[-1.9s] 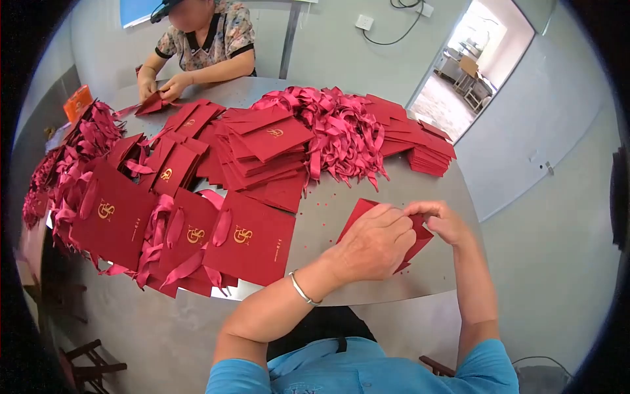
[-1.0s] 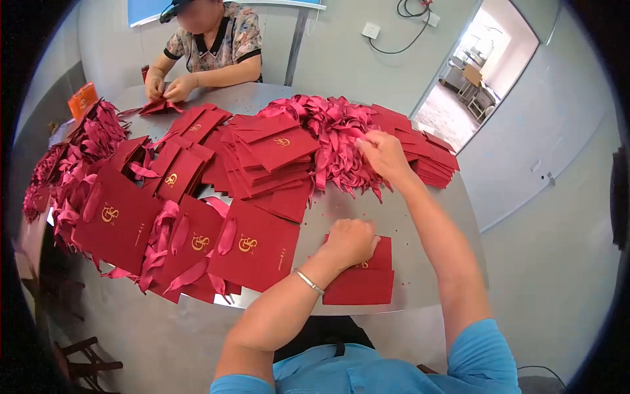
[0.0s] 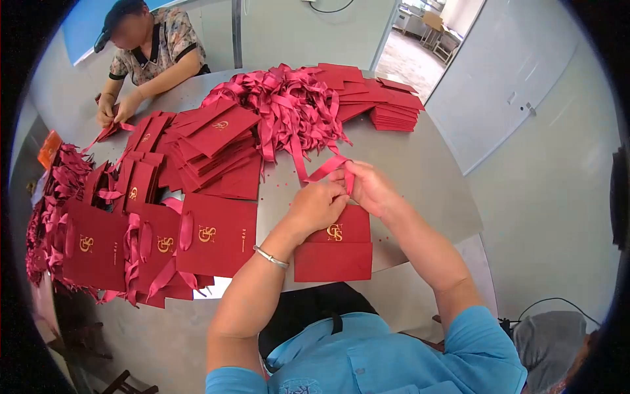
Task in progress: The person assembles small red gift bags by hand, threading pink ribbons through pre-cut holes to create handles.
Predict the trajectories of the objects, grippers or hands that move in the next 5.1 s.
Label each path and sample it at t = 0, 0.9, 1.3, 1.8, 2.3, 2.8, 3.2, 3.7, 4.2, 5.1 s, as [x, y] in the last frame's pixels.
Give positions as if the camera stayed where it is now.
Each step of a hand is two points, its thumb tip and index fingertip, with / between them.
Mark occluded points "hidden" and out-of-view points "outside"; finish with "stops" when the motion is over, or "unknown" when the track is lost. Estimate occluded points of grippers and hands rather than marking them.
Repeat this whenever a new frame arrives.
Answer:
small red gift bag with gold logo: [334, 245] [329, 255] [330, 252] [343, 254] [349, 307] [338, 326] [339, 326] [341, 323] [342, 320] [346, 322]
pink ribbon: [328, 167] [387, 176] [394, 182] [419, 187] [401, 224] [374, 239] [368, 241] stops
left hand: [346, 199]/[340, 199] [343, 213]/[338, 213] [340, 216]/[336, 214] [351, 220]/[350, 217] [348, 276]/[354, 269] [330, 307]/[336, 297] [331, 313]/[338, 299] [327, 318]/[334, 307] [329, 315]/[334, 302] [335, 318]/[338, 311]
right hand: [345, 164]/[331, 168] [424, 115]/[422, 116] [431, 117]/[426, 116] [391, 206]/[388, 201] [377, 255]/[374, 251] [352, 290]/[352, 284] [350, 295]/[352, 289] [348, 292]/[351, 287] [347, 288]/[351, 283] [347, 298]/[352, 292]

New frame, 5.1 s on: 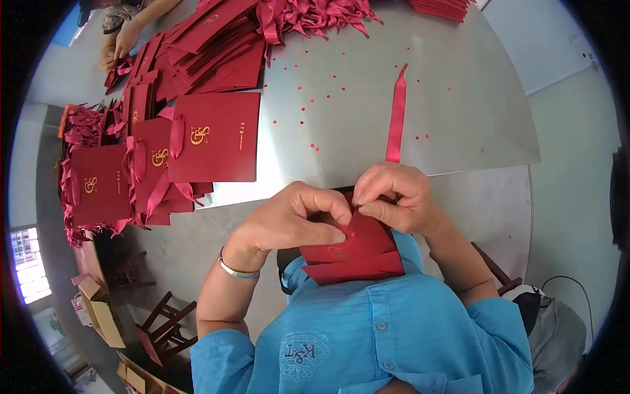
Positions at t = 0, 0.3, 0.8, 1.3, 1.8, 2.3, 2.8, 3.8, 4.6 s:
small red gift bag with gold logo: [352, 248] [351, 242] [345, 242] [343, 244] [340, 246] [337, 254] [337, 258] [355, 257] [375, 259]
pink ribbon: [396, 133] [399, 129] [391, 142] [381, 149] [379, 157] [384, 155] [386, 148] [410, 139] [412, 225]
left hand: [340, 240]/[344, 232] [347, 229]/[343, 221] [344, 225]/[342, 217] [338, 218]/[345, 215] [338, 219]/[345, 214] [338, 214]/[345, 210] [334, 214]/[349, 207] [343, 224]/[350, 209] [360, 239]/[365, 222]
right hand: [360, 213]/[367, 207] [370, 199]/[375, 192] [374, 209]/[371, 202] [368, 215]/[359, 218] [368, 219]/[358, 221] [366, 216]/[363, 220] [360, 213]/[360, 214] [368, 209]/[367, 207] [381, 215]/[342, 207]

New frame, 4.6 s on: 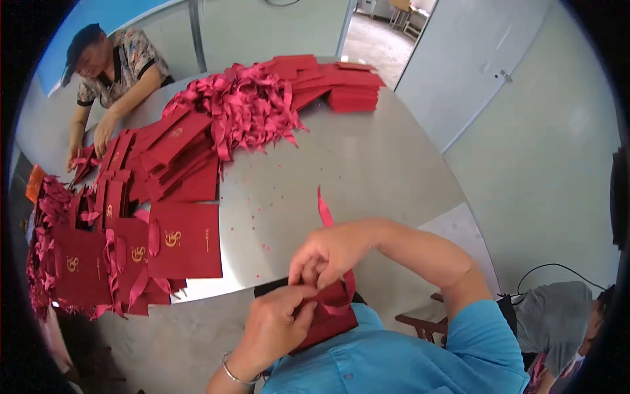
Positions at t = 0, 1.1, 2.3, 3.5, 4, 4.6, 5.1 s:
small red gift bag with gold logo: [327, 315] [318, 311] [311, 304] [306, 307] [304, 308] [300, 307] [292, 307]
pink ribbon: [349, 286] [340, 286] [323, 283] [327, 281] [298, 288] [284, 261] [282, 261]
left hand: [312, 303]/[313, 291] [306, 300]/[306, 296] [299, 289]/[299, 282] [293, 276]/[290, 278] [293, 278]/[289, 277] [286, 283]/[290, 274] [261, 302]/[265, 290]
right hand: [324, 284]/[294, 285] [292, 260]/[279, 250] [281, 227]/[279, 218] [378, 300]/[374, 301] [345, 306]/[338, 303] [308, 268]/[300, 266] [307, 270]/[299, 270]

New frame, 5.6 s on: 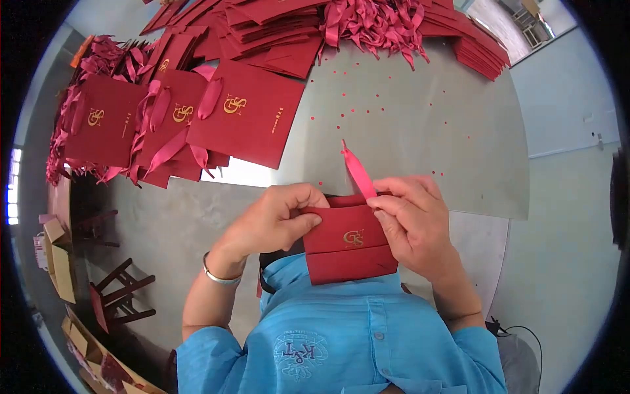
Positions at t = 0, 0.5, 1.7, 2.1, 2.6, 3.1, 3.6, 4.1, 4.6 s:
small red gift bag with gold logo: [350, 242] [348, 248] [346, 251] [346, 253] [344, 254] [345, 255] [348, 252] [341, 255] [333, 257]
pink ribbon: [362, 180] [342, 191] [339, 197] [339, 198] [332, 199] [332, 199] [330, 197] [334, 201] [333, 201]
left hand: [318, 223]/[327, 215] [315, 221]/[328, 203] [314, 231]/[324, 208] [318, 233]/[325, 209] [323, 235]/[329, 221] [324, 236]/[329, 226] [324, 230]/[327, 224] [319, 228]/[327, 223] [318, 227]/[327, 224]
right hand: [383, 205]/[378, 199] [357, 206]/[352, 203] [350, 211]/[347, 206] [348, 212]/[345, 209] [346, 215]/[343, 211] [344, 215]/[340, 210] [356, 218]/[349, 208] [352, 229]/[344, 227] [346, 233]/[338, 235]

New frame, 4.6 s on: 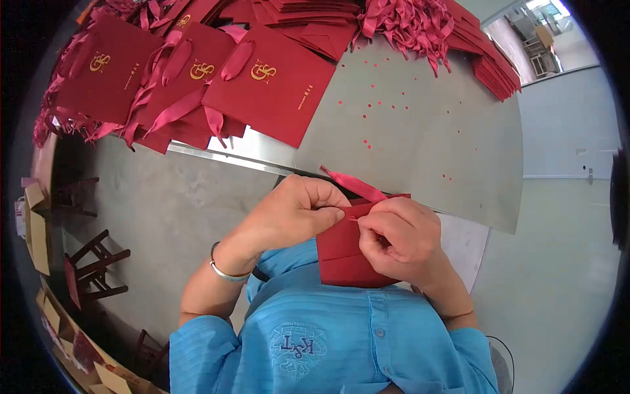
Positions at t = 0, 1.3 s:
small red gift bag with gold logo: [352, 247] [377, 252]
pink ribbon: [364, 189] [398, 241]
right hand: [371, 223]/[368, 224] [393, 201]/[383, 186]

